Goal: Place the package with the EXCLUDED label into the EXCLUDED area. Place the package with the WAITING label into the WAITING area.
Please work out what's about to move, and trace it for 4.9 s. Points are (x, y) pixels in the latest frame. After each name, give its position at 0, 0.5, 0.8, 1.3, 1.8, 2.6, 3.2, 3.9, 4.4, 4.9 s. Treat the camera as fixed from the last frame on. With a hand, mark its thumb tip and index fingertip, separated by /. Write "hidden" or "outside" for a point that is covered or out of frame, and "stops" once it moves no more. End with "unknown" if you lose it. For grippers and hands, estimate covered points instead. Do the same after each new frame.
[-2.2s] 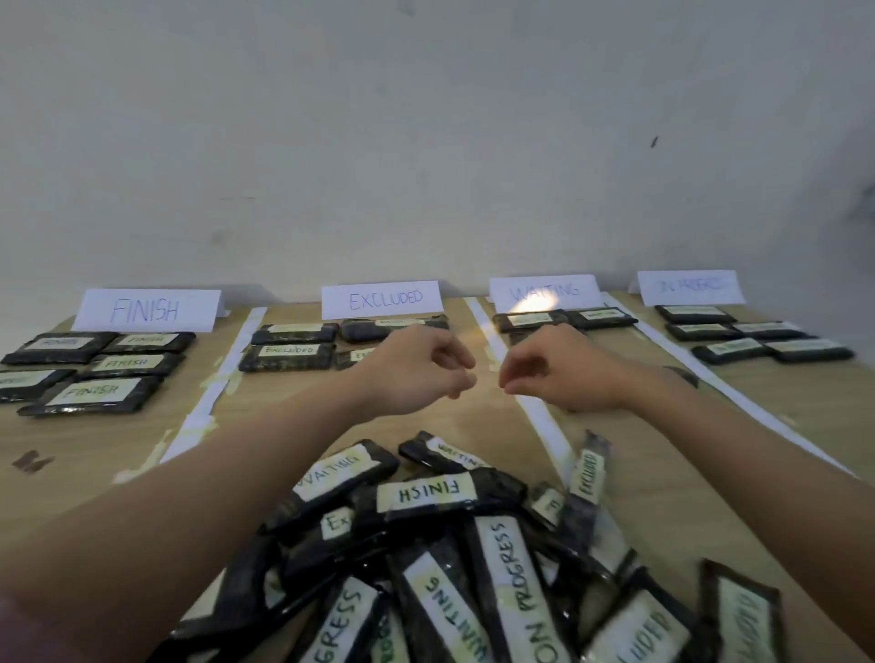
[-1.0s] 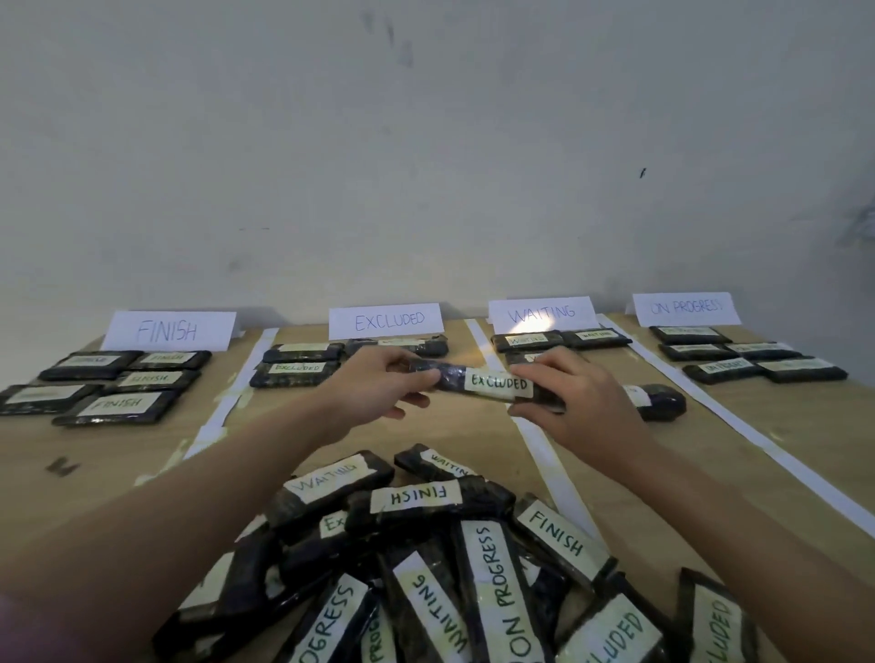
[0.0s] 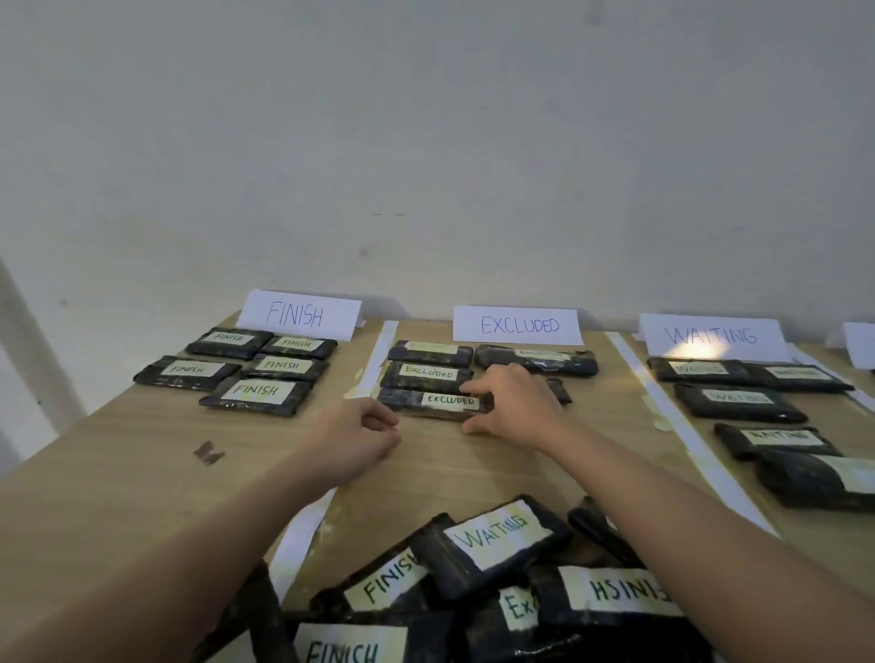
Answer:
flat black WAITING package: (492, 540) (494, 536) (503, 496) (573, 431) outside outside (849, 423) (868, 425) stops
left hand: (399, 431)/(403, 423) (505, 509)/(502, 510) (493, 486)/(494, 479) (547, 416)/(543, 407) outside/(859, 465) outside outside outside outside outside
right hand: (457, 421)/(457, 376) (543, 537)/(501, 482) (541, 511)/(513, 442) (581, 465)/(587, 374) outside outside (863, 441)/(827, 395) outside outside outside

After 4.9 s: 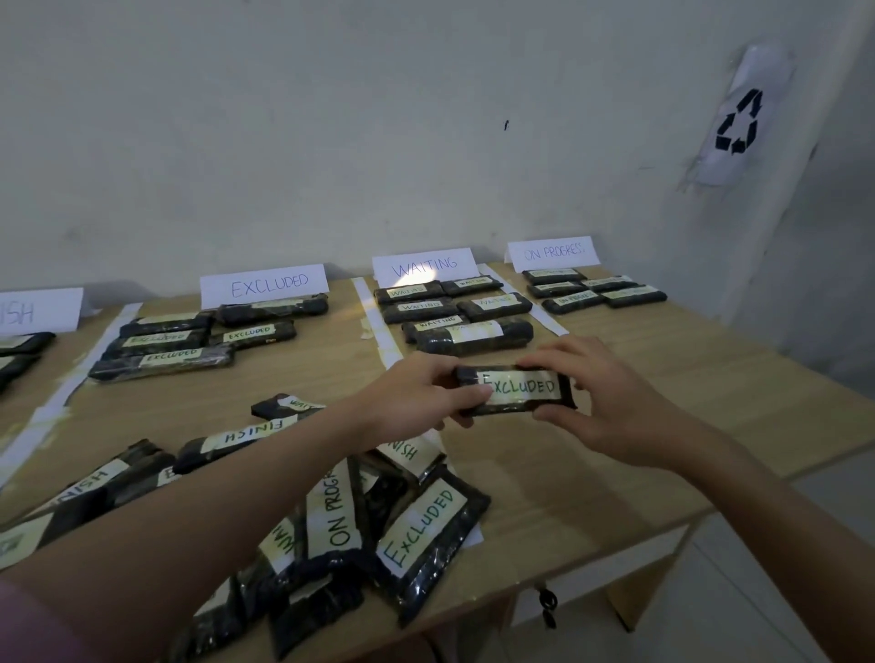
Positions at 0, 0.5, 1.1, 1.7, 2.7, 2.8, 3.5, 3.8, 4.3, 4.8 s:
small black EXCLUDED package: (517, 388) (368, 343) (285, 348) stops
small black WAITING package: (287, 406) (287, 406) (287, 406) (324, 390) (47, 371) (41, 384) (291, 335) (450, 351) (484, 390) (472, 385)
left hand: (491, 381)/(492, 393) (339, 340)/(336, 346) (230, 370)/(235, 368) (282, 385)/(290, 382) outside outside (227, 325)/(234, 314) (391, 368)/(384, 337) (422, 401)/(422, 383) (414, 385)/(417, 374)
right hand: (532, 408)/(513, 357) (372, 367)/(360, 318) (284, 357)/(275, 332) (308, 379)/(298, 358) (20, 387)/outside (9, 398)/outside (252, 348)/(238, 295) (426, 364)/(415, 312) (479, 387)/(465, 360) (463, 375)/(455, 351)

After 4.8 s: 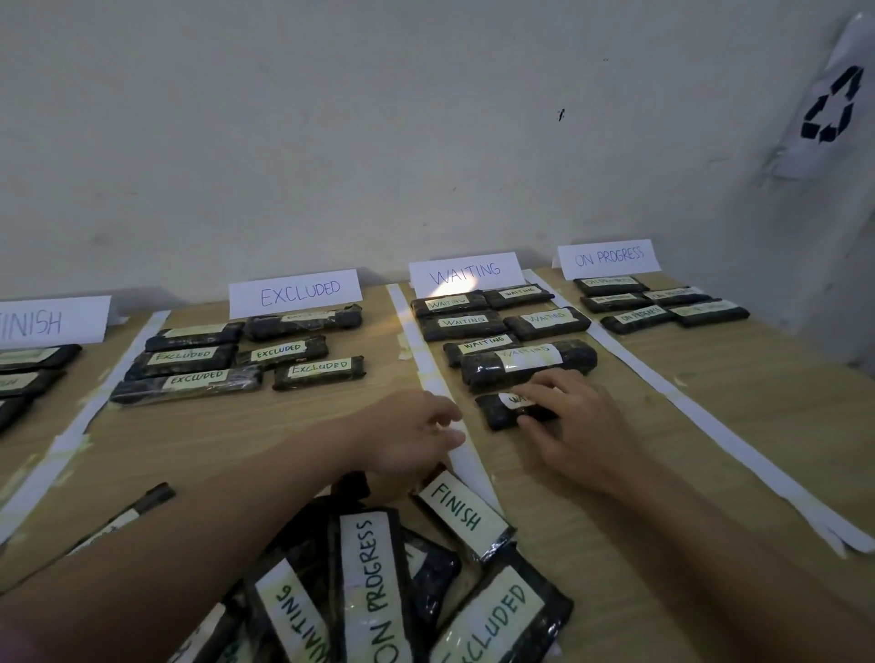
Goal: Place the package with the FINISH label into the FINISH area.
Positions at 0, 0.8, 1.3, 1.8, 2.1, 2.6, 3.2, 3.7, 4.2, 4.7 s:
small black WAITING package: (517, 406) (541, 401) stops
small black FINISH package: (462, 511) (424, 410) (96, 390) outside outside outside stops
black FINISH package: (109, 526) (109, 526) (109, 526) (109, 526) (109, 526) (109, 526) (109, 526) (128, 500) outside outside
left hand: (465, 428)/(465, 409) (392, 396)/(398, 391) (45, 373)/(78, 367) outside outside outside outside (12, 498)/(42, 474) outside outside
right hand: (519, 413)/(510, 383) (415, 436)/(417, 383) (90, 410)/(80, 353) outside outside outside (39, 550)/outside (138, 486)/(77, 477) outside outside

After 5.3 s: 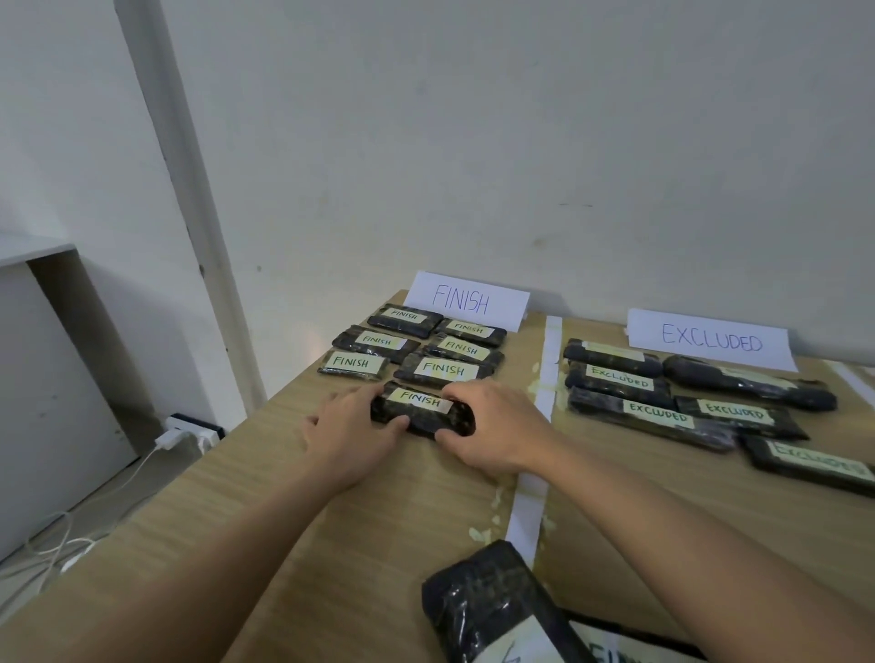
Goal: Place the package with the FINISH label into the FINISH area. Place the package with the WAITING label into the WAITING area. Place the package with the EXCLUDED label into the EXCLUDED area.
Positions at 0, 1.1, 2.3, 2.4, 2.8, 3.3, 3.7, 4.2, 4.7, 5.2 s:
large black WAITING package: (499, 612) (511, 626) outside outside outside outside outside stops
wide black EXCLUDED package: hidden hidden outside outside outside outside outside hidden outside (672, 450)
left hand: (407, 407)/(383, 374) (479, 541)/(484, 510) outside outside outside outside outside outside outside (628, 442)/(620, 425)
right hand: (430, 429)/(436, 391) outside outside outside outside outside outside unknown

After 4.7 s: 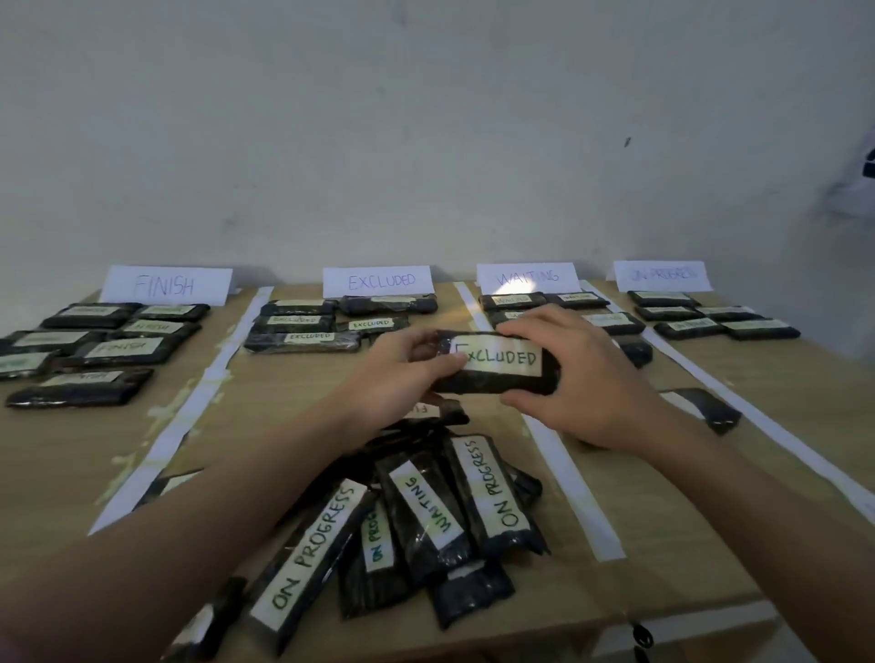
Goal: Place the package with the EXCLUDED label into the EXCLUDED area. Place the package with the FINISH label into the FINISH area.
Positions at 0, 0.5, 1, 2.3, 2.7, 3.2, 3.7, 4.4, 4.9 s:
wide black EXCLUDED package: (495, 361) (291, 355) (269, 363) hidden (263, 365) stops
long black FINISH package: (427, 410) (427, 410) (427, 410) (359, 329) (344, 312) (326, 318) (152, 368) outside outside
left hand: (465, 352)/(469, 343) (257, 357)/(258, 348) (233, 363)/(228, 346) (328, 318)/(339, 320) (338, 311)/(340, 300) (281, 354)/(297, 345) (92, 348)/(129, 343) outside outside
right hand: (495, 394)/(489, 322) (289, 376)/(296, 333) (266, 381)/(274, 340) (352, 348)/(348, 295) (341, 311)/(362, 263) (329, 320)/(364, 285) (153, 388)/(162, 338) outside outside

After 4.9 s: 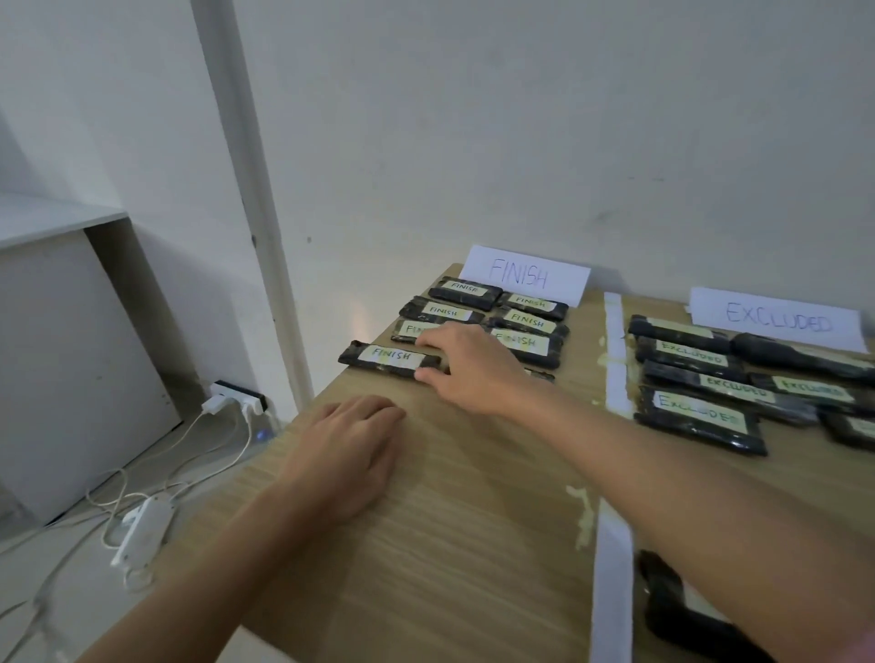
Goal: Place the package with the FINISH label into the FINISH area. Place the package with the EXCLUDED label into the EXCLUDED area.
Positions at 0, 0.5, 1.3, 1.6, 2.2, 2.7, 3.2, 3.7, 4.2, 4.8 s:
black EXCLUDED package: hidden hidden outside outside outside outside outside outside outside (775, 481)
left hand: (402, 436)/(407, 416) (785, 538)/(732, 477) outside outside (776, 469)/(776, 446) (835, 510)/(822, 487) outside outside outside (681, 440)/(681, 418)
right hand: (413, 365)/(415, 335) (845, 510)/(806, 467) outside outside outside outside outside outside outside (775, 511)/(757, 448)

